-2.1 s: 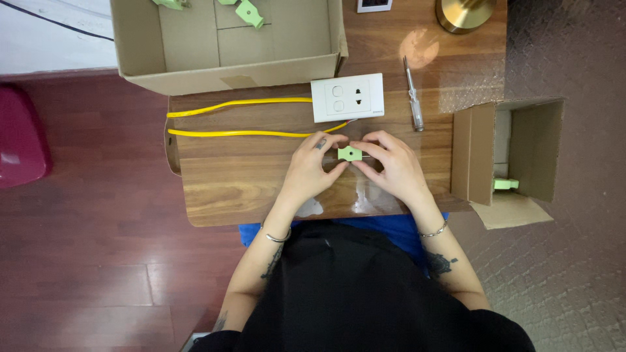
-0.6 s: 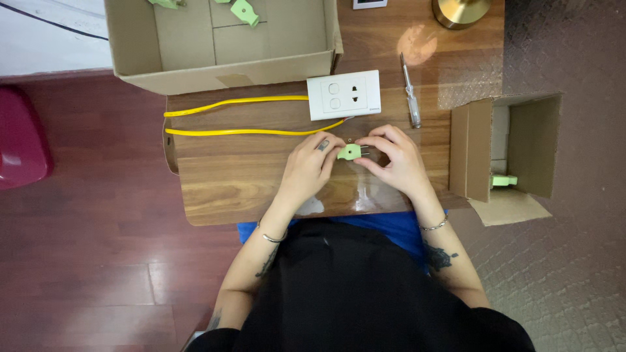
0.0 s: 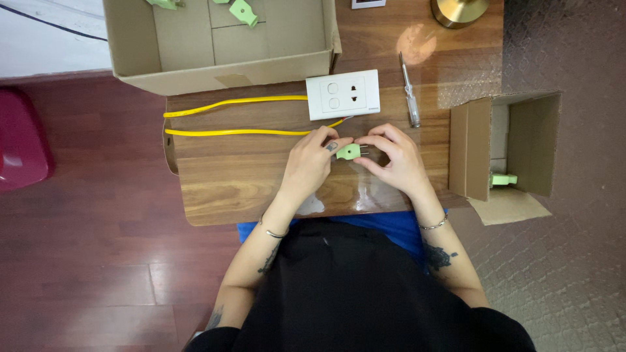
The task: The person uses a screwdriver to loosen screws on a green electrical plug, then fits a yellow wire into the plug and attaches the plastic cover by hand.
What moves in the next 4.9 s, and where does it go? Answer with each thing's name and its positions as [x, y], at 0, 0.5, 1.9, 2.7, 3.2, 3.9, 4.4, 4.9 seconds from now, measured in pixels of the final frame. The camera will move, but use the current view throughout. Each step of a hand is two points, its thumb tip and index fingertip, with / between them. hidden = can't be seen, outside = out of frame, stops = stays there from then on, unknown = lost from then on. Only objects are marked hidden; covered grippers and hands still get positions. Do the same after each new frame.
green electrical plug: [349, 152] [349, 151] [351, 150] [352, 150] [350, 150] [354, 152] [346, 138] [345, 136]
left hand: [333, 145]/[346, 145] [329, 149]/[332, 148] [342, 153]/[343, 149] [348, 156]/[349, 150] [341, 160]/[349, 153] [341, 154]/[349, 150] [344, 149]/[341, 137] [343, 147]/[342, 135]
right hand: [355, 158]/[357, 141] [354, 156]/[357, 141] [355, 156]/[358, 141] [355, 155]/[358, 142] [355, 158]/[357, 141] [354, 162]/[356, 141] [363, 144]/[362, 136] [361, 141]/[361, 140]

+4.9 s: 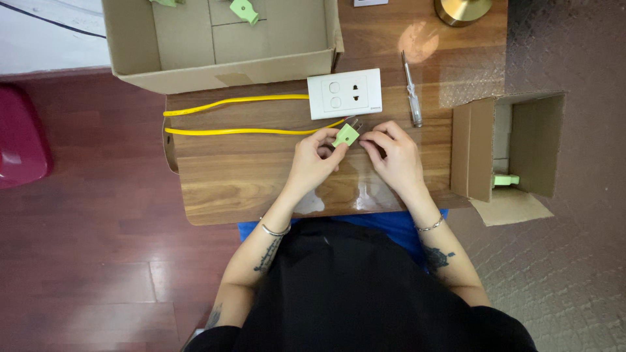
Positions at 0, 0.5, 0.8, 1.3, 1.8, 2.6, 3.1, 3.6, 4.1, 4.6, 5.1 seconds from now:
clear-handled screwdriver: [412, 93] [412, 93] [412, 93] [412, 93] [412, 95] [406, 154] [377, 159] [376, 162] [376, 158] stops
right hand: [363, 141]/[362, 140] [359, 144]/[362, 144] [353, 143]/[357, 143] [363, 134]/[368, 131] [409, 113]/[422, 112] [411, 160]/[414, 156] [386, 170]/[383, 167] [384, 173]/[379, 168] [381, 167]/[384, 156] [380, 166]/[383, 164] [378, 166]/[379, 152]

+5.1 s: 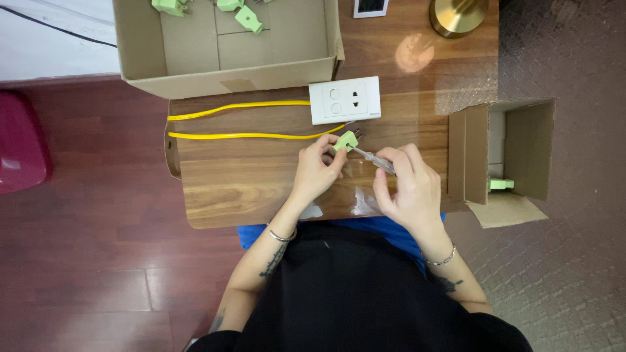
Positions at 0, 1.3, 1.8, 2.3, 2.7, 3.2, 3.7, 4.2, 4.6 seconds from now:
right hand: [378, 169]/[379, 155] [375, 164]/[379, 153] [378, 165]/[381, 162] [375, 164]/[385, 159] [379, 164]/[382, 161] [375, 162]/[391, 161] [380, 166]/[382, 161] [374, 163]/[387, 168] [380, 168]/[385, 163]

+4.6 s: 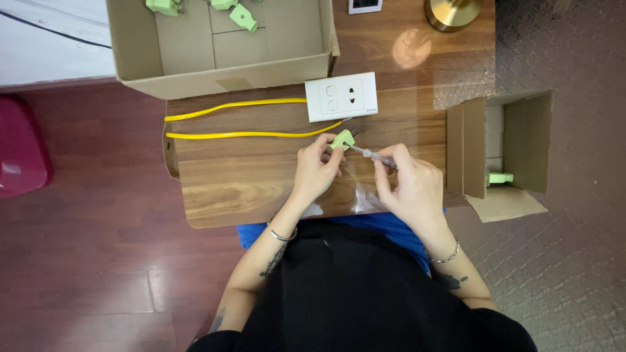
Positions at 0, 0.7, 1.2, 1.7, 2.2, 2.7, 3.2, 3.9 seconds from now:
green electrical plug: [342, 141] [340, 140] [343, 139] [342, 138] [341, 142] [415, 149] hidden hidden
clear-handled screwdriver: [373, 155] [368, 156] [378, 152] [413, 119] [398, 110] stops
left hand: [339, 150]/[343, 143] [336, 149]/[340, 142] [339, 148]/[342, 139] [338, 146]/[341, 139] [340, 152]/[341, 141] [415, 155]/[412, 144] [514, 159]/[526, 162] [502, 165]/[504, 172]
right hand: [377, 164]/[382, 159] [366, 158]/[382, 164] [381, 152]/[390, 158] [415, 129]/[423, 128] [399, 120]/[408, 116] [394, 118]/[403, 106] [400, 123]/[407, 112] [399, 119]/[403, 110]

